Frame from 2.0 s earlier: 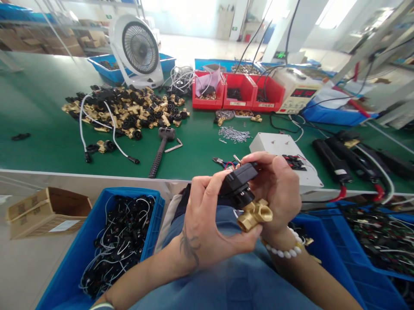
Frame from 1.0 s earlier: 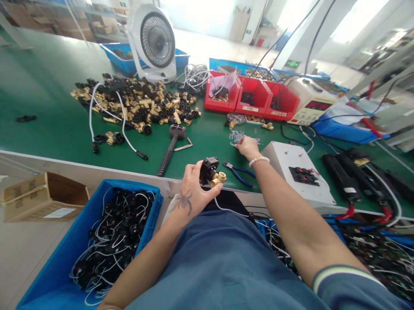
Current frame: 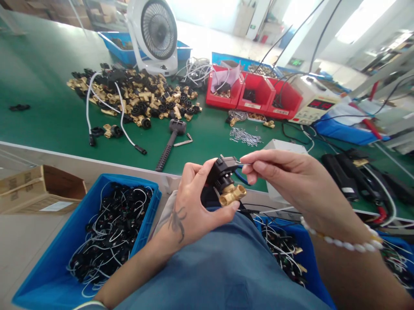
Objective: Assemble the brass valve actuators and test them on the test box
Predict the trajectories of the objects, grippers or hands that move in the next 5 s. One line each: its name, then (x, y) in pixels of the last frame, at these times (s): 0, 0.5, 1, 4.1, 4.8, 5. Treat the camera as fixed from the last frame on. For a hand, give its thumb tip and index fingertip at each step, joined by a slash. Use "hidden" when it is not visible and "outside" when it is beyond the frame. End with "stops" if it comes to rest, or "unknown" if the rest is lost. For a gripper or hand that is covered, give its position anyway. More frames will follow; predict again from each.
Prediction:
black actuator with brass valve: (227, 180) (239, 194) (236, 195) (218, 168) stops
blue-handled pliers: (241, 177) hidden hidden (285, 146) (276, 149) (268, 148)
small metal retaining pin: (238, 163) (240, 190) (233, 193) hidden hidden hidden
left hand: (232, 201)/(219, 160) (247, 219)/(235, 166) (243, 217)/(232, 166) (221, 182)/(217, 155) stops
right hand: (249, 163)/(241, 159) (251, 182)/(243, 187) (246, 182)/(233, 195) (252, 158)/(246, 152) (262, 147)/(259, 142) (255, 151)/(252, 148)

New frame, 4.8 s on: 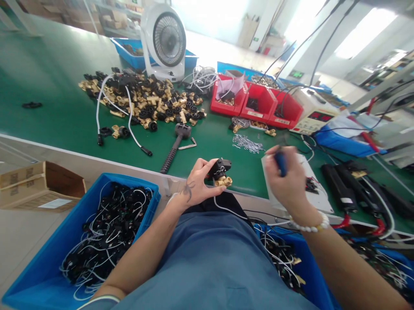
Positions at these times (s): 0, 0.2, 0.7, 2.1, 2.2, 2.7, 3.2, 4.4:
blue-handled pliers: (279, 158) (271, 155) (296, 149) (296, 151) (241, 175) (254, 163) (223, 179) (290, 154)
left hand: (224, 187)/(221, 160) (224, 188)/(221, 160) (225, 188)/(222, 161) (226, 188)/(223, 160) (225, 188)/(223, 160) (225, 188)/(222, 160) (227, 190)/(228, 165) (225, 186)/(217, 174)
right hand: (266, 155)/(263, 150) (259, 159)/(256, 155) (272, 153)/(265, 149) (270, 156)/(268, 153) (250, 174)/(245, 171) (245, 169)/(242, 165) (225, 176)/(217, 173) (272, 158)/(269, 153)

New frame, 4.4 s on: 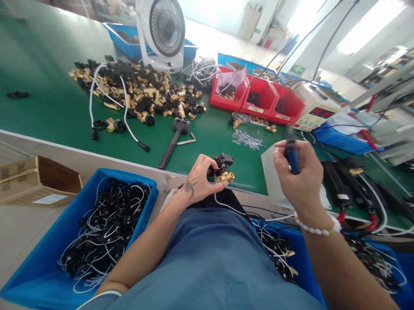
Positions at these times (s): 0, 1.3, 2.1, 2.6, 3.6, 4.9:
blue-handled pliers: (292, 152) (244, 174) (242, 172) (283, 155) (252, 169) (250, 169)
right hand: (272, 155)/(270, 150) (254, 173)/(248, 170) (254, 176)/(246, 172) (272, 158)/(268, 153) (259, 167)/(253, 163) (258, 170)/(250, 166)

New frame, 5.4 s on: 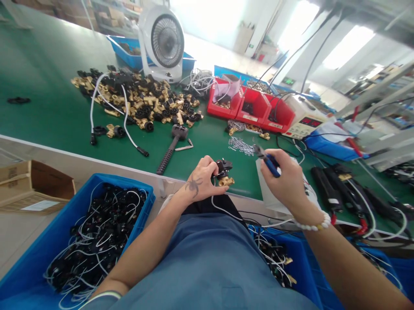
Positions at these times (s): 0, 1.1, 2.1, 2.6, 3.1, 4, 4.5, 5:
black actuator with brass valve: (224, 172) (223, 172) (223, 171) (223, 171) (224, 171) (252, 186) (263, 194) (247, 193)
blue-handled pliers: (267, 161) (260, 164) (239, 175) (244, 170) (238, 172) hidden hidden hidden
left hand: (224, 187)/(215, 177) (223, 186)/(213, 177) (223, 185)/(213, 176) (224, 185)/(213, 175) (225, 185)/(213, 175) (255, 204)/(248, 187) (251, 201)/(256, 201) (253, 196)/(239, 176)
right hand: (261, 165)/(255, 158) (257, 167)/(250, 161) (249, 177)/(241, 173) (250, 170)/(242, 165) (250, 173)/(241, 169) (261, 186)/(248, 161) (276, 196)/(265, 171) (274, 205)/(245, 179)

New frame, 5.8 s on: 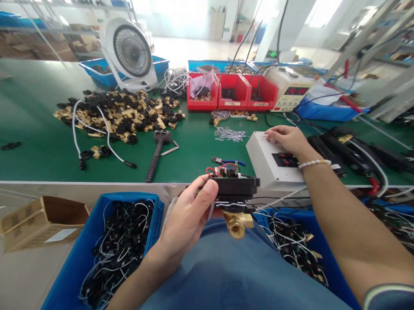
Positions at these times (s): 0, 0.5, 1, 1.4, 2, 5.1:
black actuator with brass valve: (234, 196) (236, 198) (232, 200) (233, 202) (231, 192) (200, 178)
left hand: (216, 176)/(228, 178) (219, 179)/(231, 176) (240, 202)/(226, 175) (251, 216)/(231, 180) (212, 175)/(232, 175) (178, 166)/(205, 171)
right hand: (264, 132)/(264, 135) (267, 130)/(266, 135) (266, 130)/(266, 135) (269, 131)/(266, 135) (268, 130)/(266, 136) (268, 123)/(269, 131)

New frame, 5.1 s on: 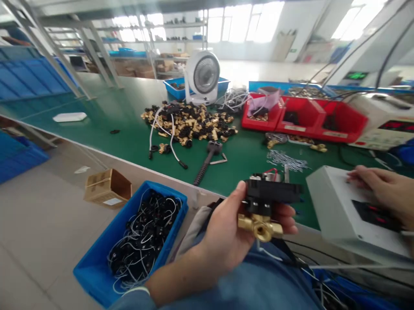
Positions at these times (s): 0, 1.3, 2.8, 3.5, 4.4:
black actuator with brass valve: (267, 203) (268, 208) (253, 213) (286, 211) (310, 224)
left hand: (238, 182)/(280, 199) (241, 186)/(284, 201) (260, 196)/(292, 212) (284, 208)/(266, 172) (301, 224)/(302, 186)
right hand: (350, 162)/(348, 171) (351, 167)/(348, 178) (350, 173)/(346, 178) (296, 235)/(309, 187) (325, 237)/(326, 205)

